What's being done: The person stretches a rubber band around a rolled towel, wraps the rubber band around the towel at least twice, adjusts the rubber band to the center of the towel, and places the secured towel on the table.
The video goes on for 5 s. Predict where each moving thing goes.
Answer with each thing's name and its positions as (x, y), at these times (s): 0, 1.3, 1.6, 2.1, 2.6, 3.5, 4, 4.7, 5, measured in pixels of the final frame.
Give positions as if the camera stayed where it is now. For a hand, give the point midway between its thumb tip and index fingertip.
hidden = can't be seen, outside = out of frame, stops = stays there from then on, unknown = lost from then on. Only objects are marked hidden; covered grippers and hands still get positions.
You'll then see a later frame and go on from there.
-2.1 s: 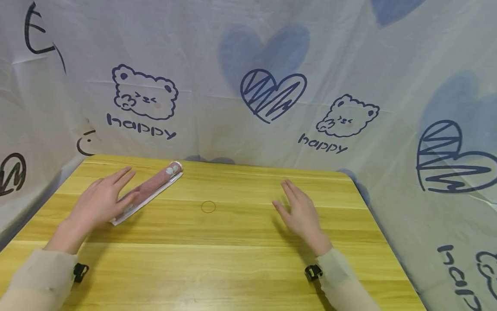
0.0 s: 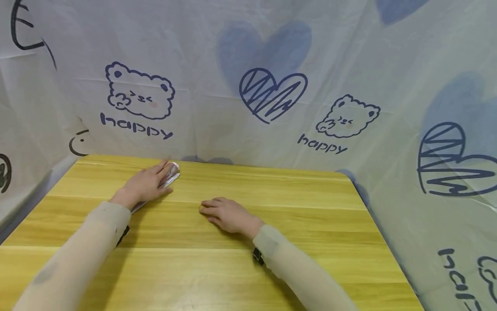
rolled pink floral towel: (149, 192) (144, 191) (144, 193) (148, 194) (152, 195) (170, 200) (193, 206) (205, 205) (207, 205)
thin yellow rubber band: hidden (205, 209) (204, 212) (205, 213) (213, 212) (229, 199) (243, 189) (254, 186) (253, 187)
left hand: (176, 175) (174, 176) (175, 178) (179, 179) (182, 180) (198, 182) (215, 186) (234, 194) (237, 196)
right hand: (205, 211) (207, 210) (208, 210) (208, 207) (212, 203) (233, 192) (246, 185) (257, 178) (254, 178)

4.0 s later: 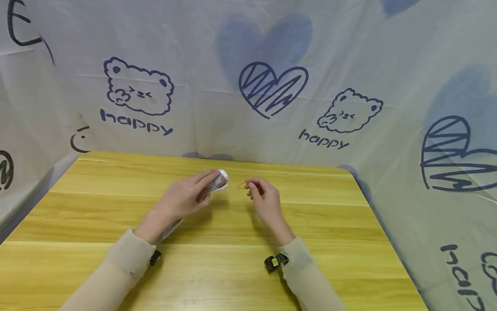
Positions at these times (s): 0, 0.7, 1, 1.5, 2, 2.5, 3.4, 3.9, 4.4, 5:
rolled pink floral towel: (193, 202) (204, 201) (206, 201) (207, 203) (207, 203) (206, 201) (205, 204) (205, 202) (201, 202) (197, 206)
thin yellow rubber band: (243, 185) (254, 182) (253, 183) (249, 183) (248, 183) (243, 183) (250, 189) (245, 185) (238, 185) (227, 185)
left hand: (215, 183) (234, 190) (237, 192) (238, 194) (238, 194) (234, 189) (235, 194) (231, 187) (228, 182) (218, 174)
right hand: (246, 181) (257, 174) (254, 174) (250, 177) (249, 178) (245, 179) (249, 182) (247, 181) (242, 184) (227, 195)

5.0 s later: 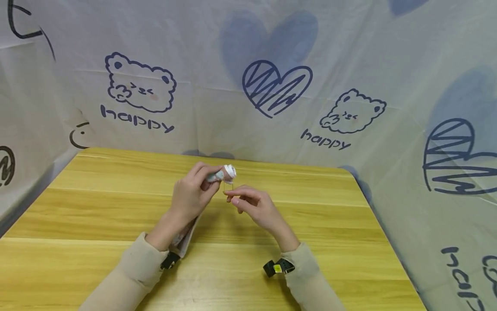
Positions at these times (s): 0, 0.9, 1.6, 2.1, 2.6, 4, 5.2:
left hand: (220, 174) (227, 182) (229, 182) (224, 178) (219, 169) stops
right hand: (229, 195) (238, 186) (242, 183) (229, 191) (238, 190) (231, 208) (240, 186)

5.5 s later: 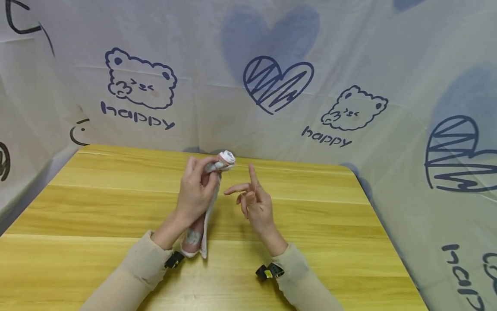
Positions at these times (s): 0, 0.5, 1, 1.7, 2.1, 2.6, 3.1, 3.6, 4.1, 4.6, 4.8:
thin yellow rubber band: (231, 179) (228, 177) (230, 177) (238, 185) (242, 184) (245, 180) (242, 180) (245, 187) (248, 193) (251, 199) (250, 198)
left hand: (215, 165) (211, 162) (214, 164) (227, 175) (230, 178) (231, 177) (232, 179) (237, 187) (241, 198) (243, 198) (242, 193)
right hand: (249, 178) (251, 170) (247, 169) (251, 176) (254, 175) (255, 168) (246, 171) (245, 173) (245, 182) (249, 185) (249, 182)

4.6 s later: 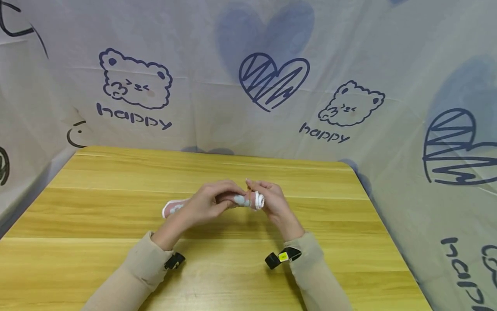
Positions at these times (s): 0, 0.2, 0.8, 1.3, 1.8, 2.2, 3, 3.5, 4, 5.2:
rolled pink floral towel: (214, 203) (213, 202) (210, 202) (203, 199) (204, 200) (202, 198) (201, 203) stops
thin yellow rubber band: (248, 197) (248, 196) (245, 193) (235, 185) (231, 179) (230, 185) (229, 178) (229, 179) (229, 177) (222, 172)
left hand: (240, 197) (240, 191) (239, 189) (226, 176) (226, 174) (219, 171) (222, 172) (223, 174) (222, 173) (218, 168)
right hand: (247, 183) (247, 180) (245, 176) (234, 190) (231, 188) (226, 196) (223, 195) (221, 197) (221, 201) (225, 192)

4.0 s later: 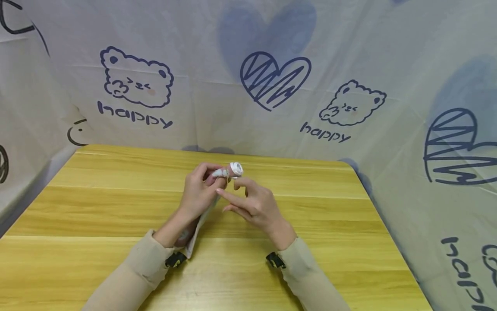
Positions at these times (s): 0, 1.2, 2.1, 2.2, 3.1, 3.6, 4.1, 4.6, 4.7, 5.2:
rolled pink floral towel: (203, 202) (206, 203) (209, 202) (210, 201) (211, 198) (208, 198) (207, 199) (210, 200) (213, 201) (214, 200)
thin yellow rubber band: (230, 176) (224, 171) (223, 172) (224, 172) (239, 176) (242, 183) (245, 186) (244, 189) (245, 189) (241, 181)
left hand: (223, 172) (219, 167) (217, 166) (216, 166) (230, 176) (235, 182) (239, 188) (239, 190) (241, 192) (233, 181)
right hand: (222, 199) (226, 191) (229, 184) (233, 179) (243, 168) (244, 176) (247, 181) (245, 183) (245, 183) (248, 172)

